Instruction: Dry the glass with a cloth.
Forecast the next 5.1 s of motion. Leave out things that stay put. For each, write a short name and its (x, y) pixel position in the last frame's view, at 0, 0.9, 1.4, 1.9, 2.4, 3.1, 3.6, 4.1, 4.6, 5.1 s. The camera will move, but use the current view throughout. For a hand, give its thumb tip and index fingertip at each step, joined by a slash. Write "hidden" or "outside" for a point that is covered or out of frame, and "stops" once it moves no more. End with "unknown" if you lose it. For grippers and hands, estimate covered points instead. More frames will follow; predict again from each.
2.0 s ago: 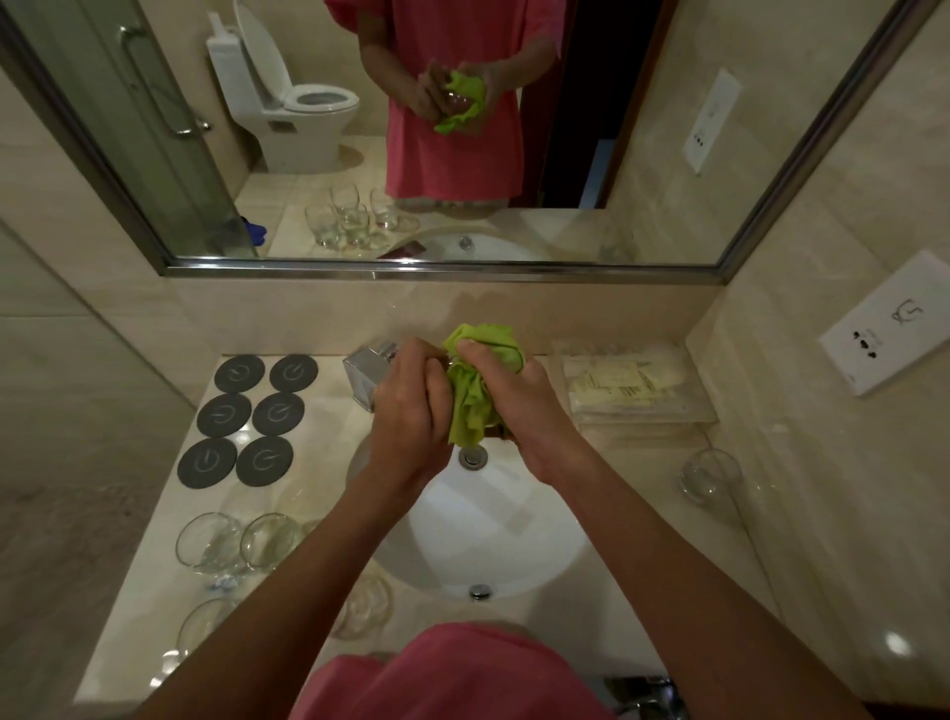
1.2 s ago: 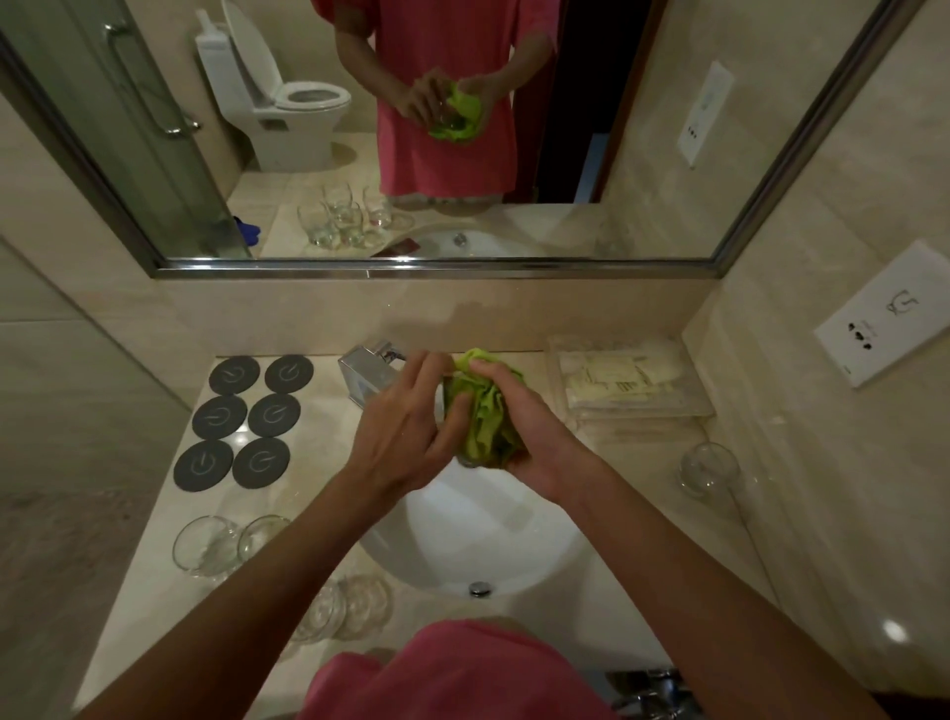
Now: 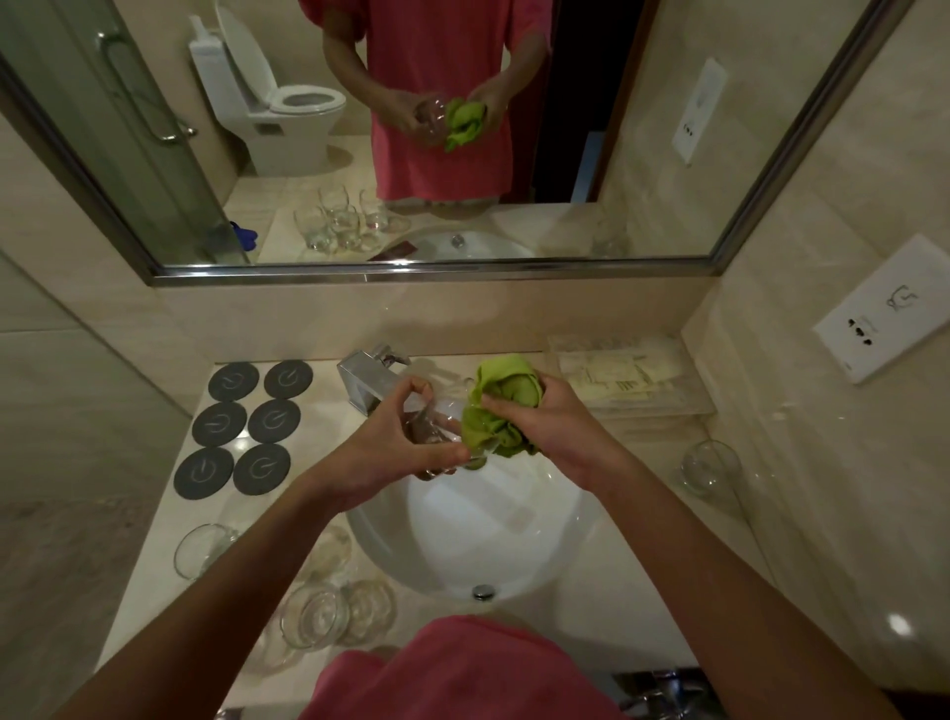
green cloth: (500, 402) (490, 413) (490, 412) (477, 407) (474, 426) (475, 403) (456, 377) (460, 389) (458, 383) (465, 397)
clear drinking glass: (442, 419) (436, 411) (447, 411) (462, 424) (455, 425) (453, 408) (440, 387) (447, 390) (442, 386) (453, 412)
left hand: (469, 459)/(440, 405) (469, 459)/(447, 370) (470, 456)/(457, 363) (484, 467)/(478, 433) (473, 473)/(474, 432) (481, 459)/(474, 375) (462, 388)/(428, 333) (429, 384)/(426, 341) (461, 403)/(428, 339) (478, 469)/(453, 382)
right hand: (479, 397)/(482, 382) (459, 406)/(462, 393) (478, 417)/(476, 409) (469, 399)/(503, 379) (447, 425)/(470, 426) (486, 460)/(462, 388) (440, 441)/(432, 382) (433, 449)/(430, 409) (466, 404)/(483, 348) (478, 417)/(461, 372)

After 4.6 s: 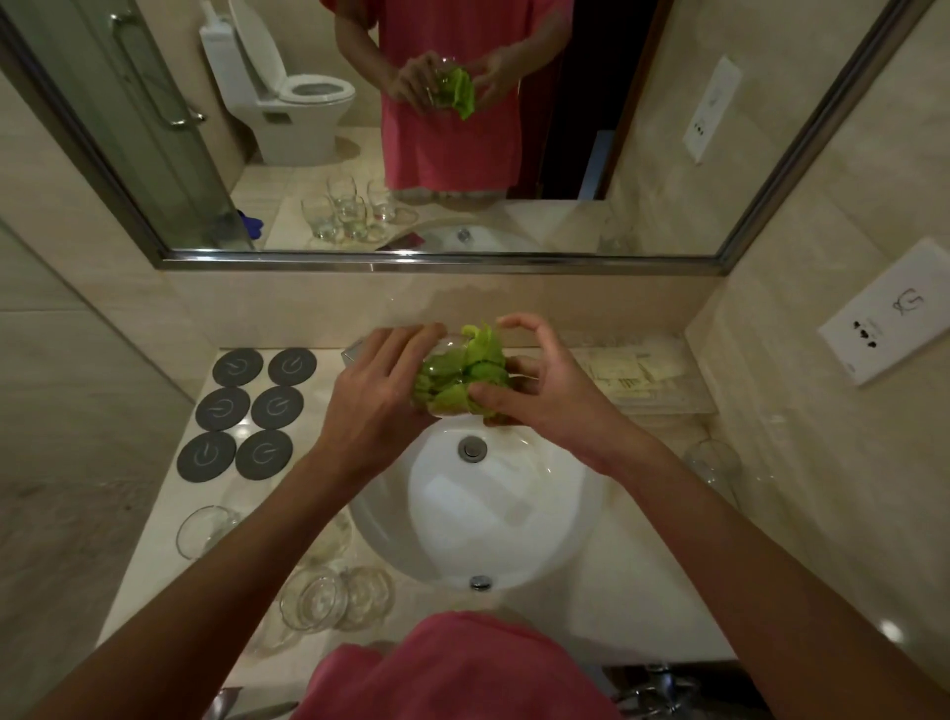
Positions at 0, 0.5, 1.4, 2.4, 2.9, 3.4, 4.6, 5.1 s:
green cloth: (465, 371) (470, 386) (479, 398) (492, 405) (479, 429) (493, 435) (599, 429) (809, 450)
clear drinking glass: (448, 374) (458, 399) (460, 402) (473, 405) (474, 449) (476, 439) (567, 446) (659, 464)
left hand: (466, 391)/(435, 327) (482, 456)/(459, 370) (432, 350)/(454, 432) (483, 459)/(478, 366) (474, 494)/(477, 464) (477, 484)/(473, 407) (575, 479)/(574, 410) (666, 503)/(662, 437)
right hand: (472, 392)/(490, 337) (483, 406)/(467, 360) (469, 399)/(478, 389) (501, 405)/(493, 407) (486, 422)/(467, 400) (485, 430)/(483, 430) (603, 420)/(614, 436) (824, 447)/(816, 477)

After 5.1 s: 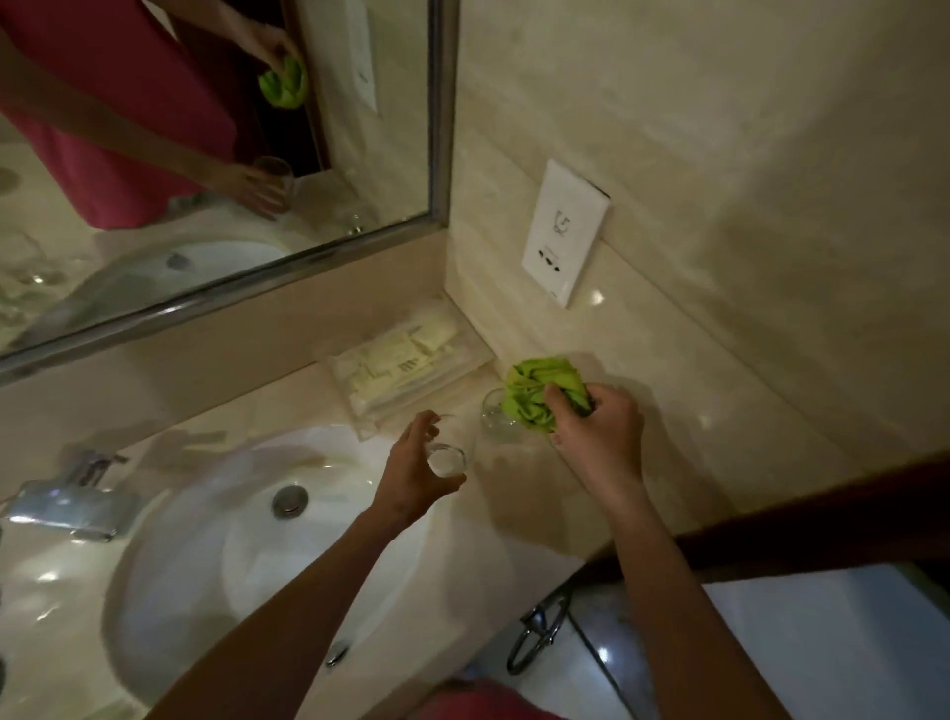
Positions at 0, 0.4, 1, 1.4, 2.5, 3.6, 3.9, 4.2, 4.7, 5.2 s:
green cloth: (540, 392) (552, 398) (511, 398) (286, 460) (97, 630) (221, 526) (213, 540) (209, 537) (210, 525) (141, 579)
clear drinking glass: (447, 448) (460, 431) (455, 434) stops
clear drinking glass: outside outside outside outside outside (55, 622) (91, 621) (106, 609) (136, 614) (46, 627)
left hand: (465, 484)/(440, 420) (473, 462)/(455, 411) (461, 464)/(440, 416) (190, 544)/(189, 540) outside (79, 560)/(95, 547) (132, 568)/(99, 545) (100, 550)/(110, 551) (123, 574)/(151, 576) (47, 559)/(56, 581)
right hand: (549, 385)/(554, 414) (558, 393)/(560, 415) (515, 394)/(522, 402) (256, 465)/(297, 429) (75, 590)/(97, 593) (214, 499)/(219, 500) (181, 527)/(194, 513) (174, 515)/(187, 502) (186, 493)/(203, 502) (115, 557)/(135, 579)

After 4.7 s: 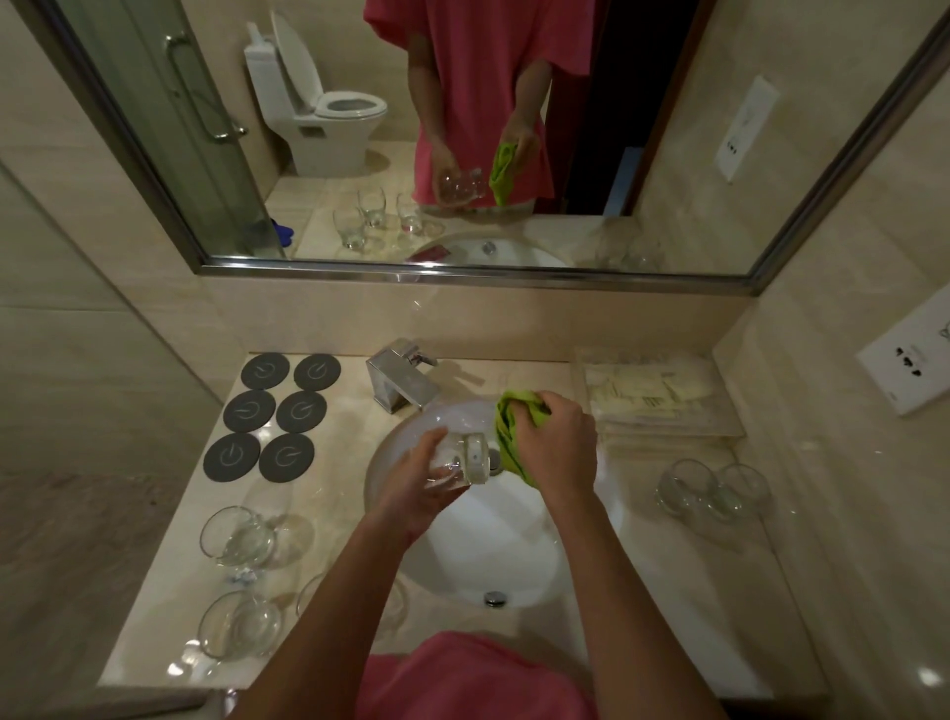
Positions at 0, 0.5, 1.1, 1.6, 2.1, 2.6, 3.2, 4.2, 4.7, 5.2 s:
green cloth: (518, 429) (475, 437) (484, 407) (496, 430) (473, 398) (499, 421) (513, 436) (496, 427) (514, 424) (531, 403)
clear drinking glass: (457, 459) (429, 431) (448, 419) (473, 416) (445, 399) (462, 424) (485, 415) (467, 422) (479, 398) (485, 420)
left hand: (450, 430)/(451, 444) (434, 392)/(416, 411) (454, 381)/(454, 389) (484, 408)/(467, 380) (438, 366)/(441, 412) (459, 398)/(465, 438) (491, 382)/(479, 397) (457, 380)/(460, 430) (502, 404)/(476, 388) (508, 399)/(498, 390)
right hand: (518, 398)/(519, 411) (473, 413)/(468, 435) (451, 404)/(478, 372) (489, 377)/(459, 405) (442, 417)/(479, 351) (470, 445)/(494, 373) (497, 381)/(473, 425) (501, 389)/(485, 381) (526, 391)/(496, 393) (521, 374)/(520, 359)

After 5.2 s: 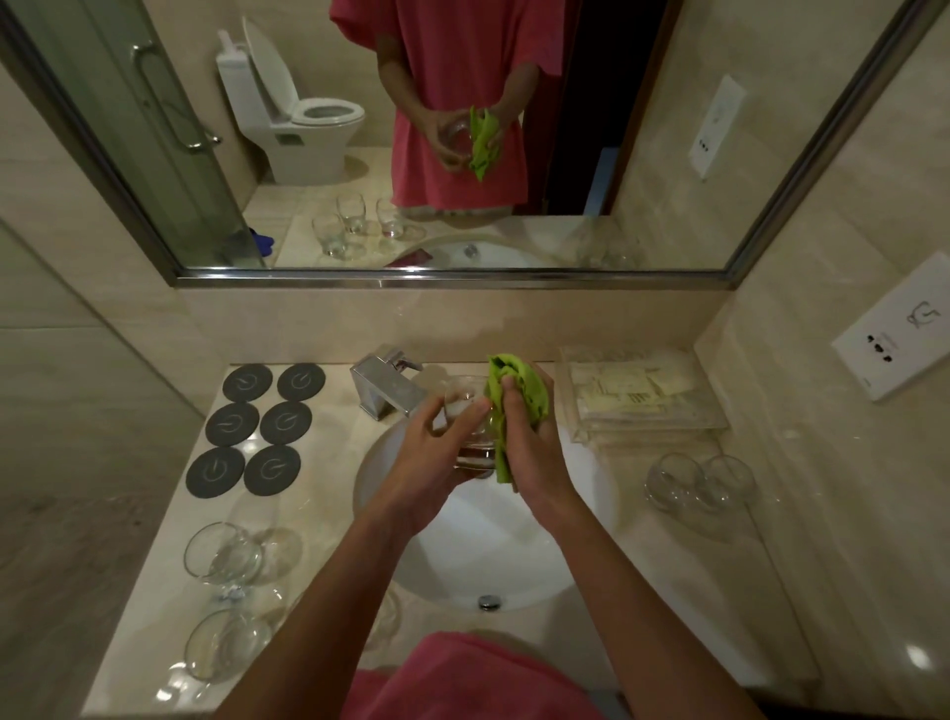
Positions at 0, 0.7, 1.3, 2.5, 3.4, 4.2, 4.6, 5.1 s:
green cloth: (515, 404) (497, 406) (502, 417) (504, 426) (516, 408) (512, 378) (491, 372) (489, 362)
clear drinking glass: (469, 423) (453, 422) (472, 415) (480, 418) (485, 401) (475, 412) (450, 398) (445, 383)
left hand: (492, 401)/(482, 392) (456, 377)/(459, 391) (474, 390)/(469, 379) (461, 377)/(464, 387) (491, 385)/(481, 366) (495, 457)/(490, 419) (483, 435)/(456, 366) (474, 419)/(444, 341)
right hand: (504, 376)/(503, 361) (468, 391)/(507, 365) (466, 366)/(455, 397) (468, 371)/(448, 414) (485, 352)/(471, 390) (505, 382)/(497, 367) (500, 345)/(491, 356) (480, 375)/(486, 331)

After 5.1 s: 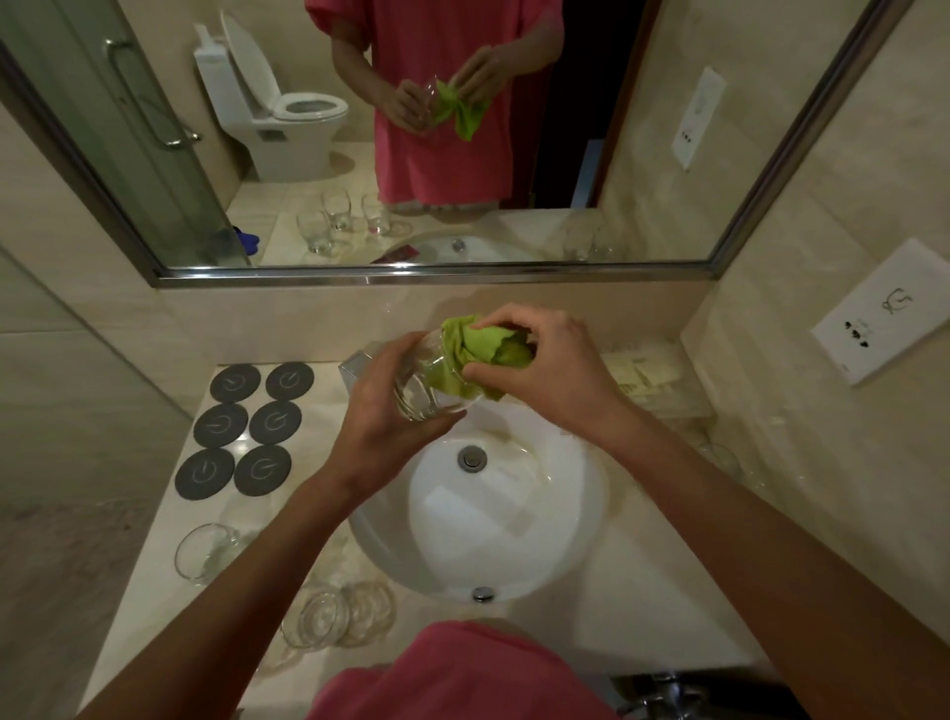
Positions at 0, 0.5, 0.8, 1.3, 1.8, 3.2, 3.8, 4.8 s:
green cloth: (475, 356) (477, 370) (478, 385) (478, 380) (481, 395) (473, 390) (478, 392) (471, 374)
clear drinking glass: (432, 379) (455, 374) (469, 399) (474, 395) (459, 390) (455, 387) stops
left hand: (462, 413)/(429, 336) (460, 415)/(455, 331) (484, 441)/(486, 378) (471, 436)/(479, 416) (476, 434)/(460, 344) (467, 429)/(455, 350) (464, 410)/(466, 336) (460, 421)/(461, 344)
right hand: (466, 370)/(471, 326) (462, 387)/(483, 335) (493, 376)/(479, 334) (461, 370)/(471, 361) (458, 375)/(476, 396) (458, 354)/(457, 365) (456, 377)/(463, 371) (447, 385)/(475, 351)

